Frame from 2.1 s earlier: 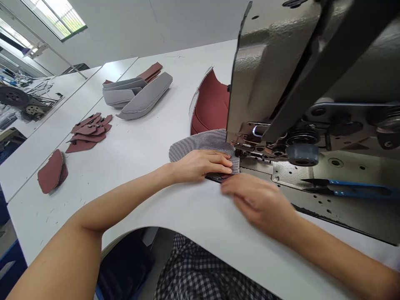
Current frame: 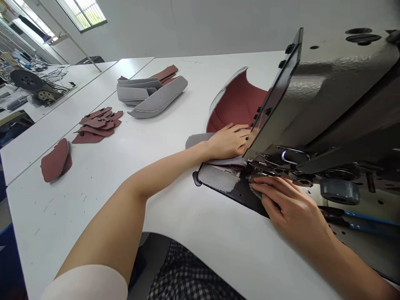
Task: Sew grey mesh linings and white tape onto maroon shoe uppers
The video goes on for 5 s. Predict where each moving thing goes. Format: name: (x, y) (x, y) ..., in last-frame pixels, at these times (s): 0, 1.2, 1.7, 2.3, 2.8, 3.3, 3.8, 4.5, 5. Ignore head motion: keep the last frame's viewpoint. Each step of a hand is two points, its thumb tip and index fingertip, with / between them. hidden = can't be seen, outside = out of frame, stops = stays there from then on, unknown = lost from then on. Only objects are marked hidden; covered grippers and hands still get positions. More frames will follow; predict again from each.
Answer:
maroon shoe upper with grey mesh lining: (230, 119) (212, 160) (212, 160) (212, 160) (211, 158) (211, 153) stops
white tape with blue stripes: hidden outside outside (275, 268) (259, 249) (239, 232) (229, 233) (232, 230) (233, 234)
left hand: (245, 146)/(241, 148) outside (264, 273)/outside outside (238, 215)/(249, 204) (228, 174)/(238, 177) (230, 182)/(243, 182) (227, 200)/(239, 199) (229, 207)/(232, 203)
right hand: (268, 194)/(252, 187) outside outside (301, 244)/(281, 222) (264, 225)/(259, 207) (243, 213)/(240, 193) (239, 207)/(241, 185) (263, 216)/(255, 202) (251, 209)/(240, 189)

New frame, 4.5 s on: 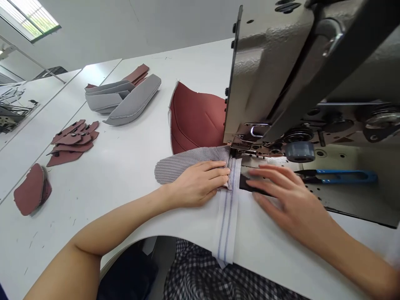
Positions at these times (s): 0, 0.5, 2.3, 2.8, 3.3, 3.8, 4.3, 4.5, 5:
white tape with blue stripes: (227, 212) (228, 215) (238, 227) (254, 230) (250, 230) (250, 231) (228, 267) stops
blue thread snips: (334, 177) (334, 177) hidden hidden (267, 176) (268, 179) (336, 190) stops
left hand: (217, 186)/(228, 182) (220, 192)/(223, 187) (231, 207)/(247, 200) (255, 213)/(258, 213) (249, 211)/(256, 215) (250, 207)/(263, 211) (228, 190)/(227, 190) (221, 185)/(221, 182) (226, 169)/(230, 175)
right hand: (251, 192)/(243, 181) (240, 189)/(227, 173) unknown

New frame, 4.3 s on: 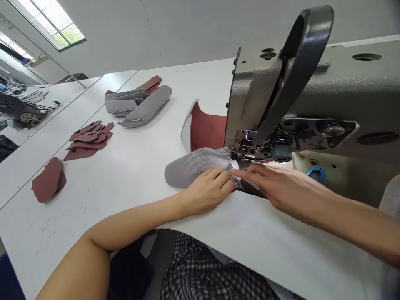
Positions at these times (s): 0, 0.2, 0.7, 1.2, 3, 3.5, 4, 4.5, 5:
maroon shoe upper with grey mesh lining: (202, 150) (204, 150) (201, 148) (202, 148) (216, 131) (213, 140) (168, 185) (177, 176) (177, 177)
blue thread snips: (312, 176) (312, 176) (312, 176) (312, 176) hidden (291, 181) (202, 186) (180, 188) (179, 175)
left hand: (228, 190)/(227, 190) (222, 186)/(222, 183) (227, 171)/(231, 176) (220, 183)/(232, 176) (220, 132)/(228, 129) (220, 130)/(223, 123) (178, 187)/(187, 187) (196, 171)/(211, 159) (196, 163)/(205, 163)
right hand: (262, 177)/(239, 173) (239, 172)/(238, 177) (236, 173)/(239, 181) (240, 178)/(237, 185) unknown

